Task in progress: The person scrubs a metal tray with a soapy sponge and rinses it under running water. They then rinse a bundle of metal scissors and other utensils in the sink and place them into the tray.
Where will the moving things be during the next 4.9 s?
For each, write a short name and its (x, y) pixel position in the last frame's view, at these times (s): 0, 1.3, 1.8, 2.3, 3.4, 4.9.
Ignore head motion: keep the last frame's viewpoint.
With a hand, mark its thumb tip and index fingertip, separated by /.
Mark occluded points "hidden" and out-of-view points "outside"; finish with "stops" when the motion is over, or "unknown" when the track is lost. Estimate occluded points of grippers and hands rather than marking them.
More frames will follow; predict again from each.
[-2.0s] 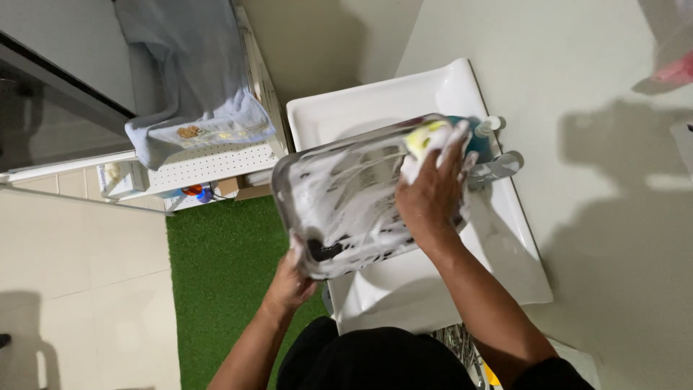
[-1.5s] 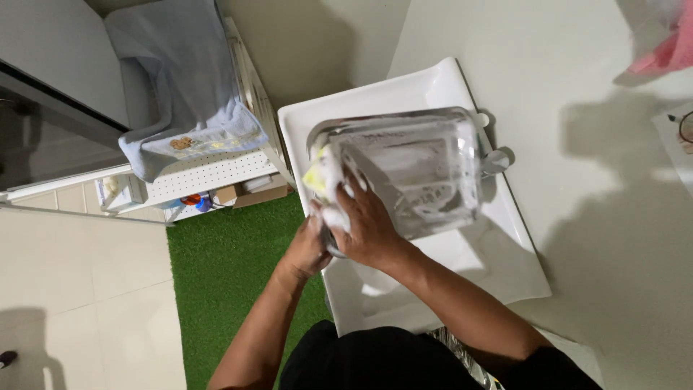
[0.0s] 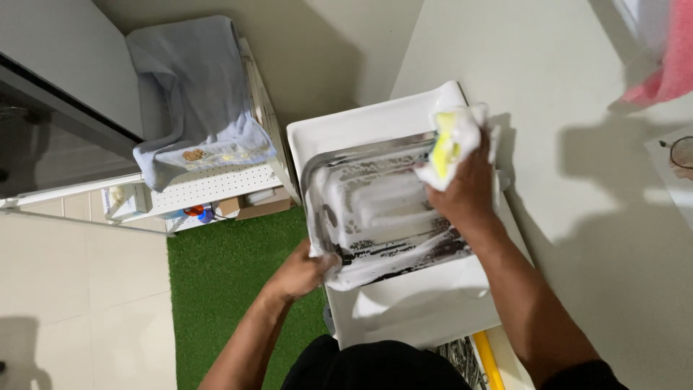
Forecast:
rectangular metal tray: (395, 211) (394, 190) (408, 192) (367, 157) (353, 160) (375, 217)
yellow sponge: (447, 144) (476, 143) (356, 144) (353, 225) (390, 205) (472, 171)
left hand: (337, 258)/(331, 243) (359, 203)/(336, 157) (370, 218)/(345, 162) (294, 162)/(312, 151) (311, 179)/(289, 164) (382, 211)/(372, 199)
right hand: (420, 170)/(469, 125) (434, 174)/(496, 139) (360, 192)/(378, 143) (386, 273)/(374, 238) (375, 267)/(392, 221) (451, 193)/(482, 152)

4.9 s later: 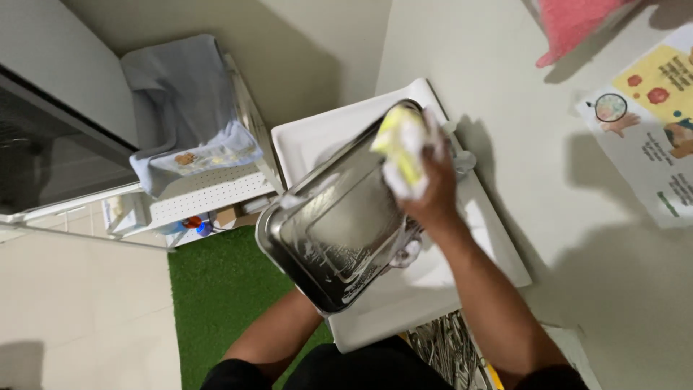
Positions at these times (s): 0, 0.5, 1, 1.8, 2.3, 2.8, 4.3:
rectangular metal tray: (344, 211) (354, 212) (342, 190) (379, 193) (367, 182) (365, 162) (347, 217)
yellow sponge: (398, 146) (343, 185) (433, 127) (430, 121) (353, 155) (416, 118) (370, 169)
left hand: (350, 204)/(341, 195) (346, 202)/(335, 189) (345, 191)/(330, 173) (349, 196)/(334, 167) (350, 184)/(318, 169) (308, 210)/(306, 194) (308, 246)/(302, 237)
right hand: (382, 168)/(405, 129) (358, 223)/(350, 184) (433, 137)/(447, 114) (421, 136)/(437, 97) (367, 166)/(368, 128) (403, 140)/(408, 99) (372, 199)/(382, 169)

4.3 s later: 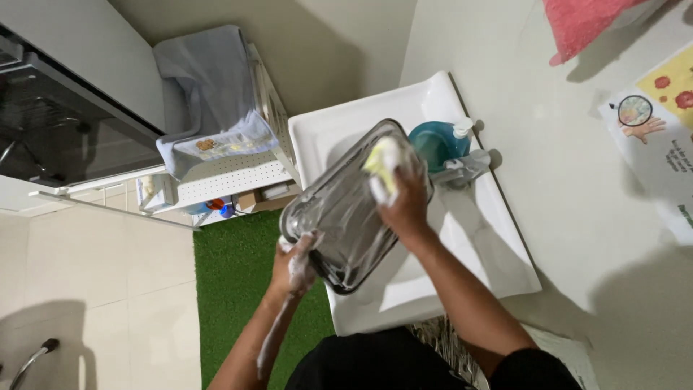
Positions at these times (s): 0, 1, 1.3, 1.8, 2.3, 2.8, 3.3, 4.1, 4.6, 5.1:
rectangular metal tray: (353, 208) (343, 216) (327, 209) (329, 209) (340, 197) (350, 204) (376, 209) (390, 223) (376, 212) (383, 212)
yellow sponge: (382, 163) (425, 228) (431, 221) (402, 142) (429, 159) stops
left hand: (311, 234)/(308, 225) (308, 211)/(311, 210) (295, 206)/(295, 203) (295, 204)/(301, 201) (309, 198)/(315, 196) (320, 226)/(324, 219) (341, 229)/(350, 231) (355, 222)/(356, 229) (348, 211)/(353, 213) (348, 215)/(353, 212)
right hand: (379, 192)/(390, 163) (420, 230)/(429, 211) (415, 221)/(445, 210) (410, 161)/(417, 115) (405, 197)/(403, 198) (400, 190)/(397, 189) (404, 199)/(405, 198) (368, 199)/(376, 180) (395, 180)/(387, 183) (401, 187)/(399, 191)

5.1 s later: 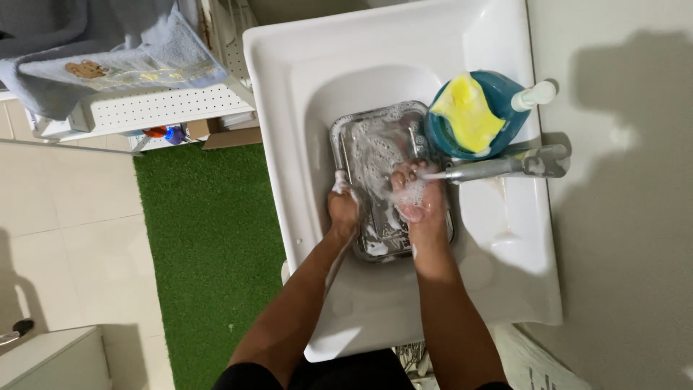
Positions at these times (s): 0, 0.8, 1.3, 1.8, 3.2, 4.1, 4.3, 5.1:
left hand: (342, 181)/(349, 178) (338, 188)/(340, 176) (336, 187)/(339, 180) (338, 176)/(344, 182) (430, 192)/(412, 183) (386, 141)/(399, 147) (378, 140)/(397, 139) (392, 116)/(406, 134)
right hand: (427, 161)/(423, 168) (432, 197)/(438, 182) (422, 189)/(422, 183) (431, 195)/(438, 184) (431, 199)/(428, 192) (423, 187)/(426, 175) (434, 170)/(427, 165) (381, 211)/(382, 195)

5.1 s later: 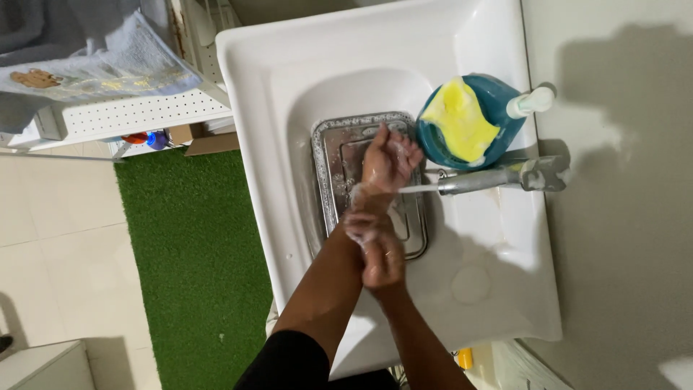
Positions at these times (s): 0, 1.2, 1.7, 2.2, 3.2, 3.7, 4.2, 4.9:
rectangular metal tray: (368, 186) (368, 186) (372, 190) (375, 192) (377, 193) (377, 195) (374, 217) (379, 210)
left hand: (381, 125)/(395, 143) (429, 223)/(422, 225) (355, 178)/(336, 161) (346, 185)/(320, 170) (338, 187)/(320, 167) (337, 191)/(317, 159) (339, 212)/(313, 178) (346, 216)/(319, 165)
right hand: (370, 227)/(371, 210) (412, 137)/(415, 162) (422, 162)/(417, 143) (408, 197)/(426, 184) (415, 204)/(419, 193) (416, 205)/(430, 188) (413, 213)/(413, 196) (419, 220)/(426, 202)

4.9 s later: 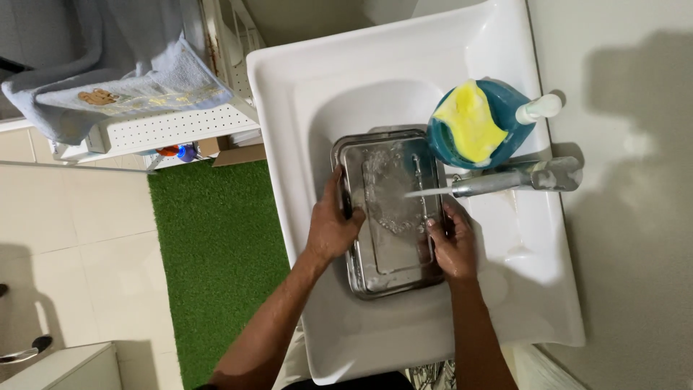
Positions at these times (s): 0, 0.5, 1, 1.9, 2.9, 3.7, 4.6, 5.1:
rectangular metal tray: (392, 212) (392, 210) (401, 222) (390, 200) (385, 170) (381, 167) (379, 169) (389, 156)
left hand: (361, 217)/(335, 168) (357, 210)/(337, 166) (369, 207)/(337, 169) (350, 184)/(334, 163) (342, 166)/(324, 157) (346, 162)/(342, 171) (341, 161)/(341, 172) (336, 143)/(344, 149)
right hand: (431, 223)/(438, 206) (429, 221)/(442, 204) (435, 233)/(451, 219) (426, 215)/(440, 200) (432, 189)/(440, 168) (374, 229)/(434, 173) (394, 208)/(427, 179) (363, 220)/(363, 188)

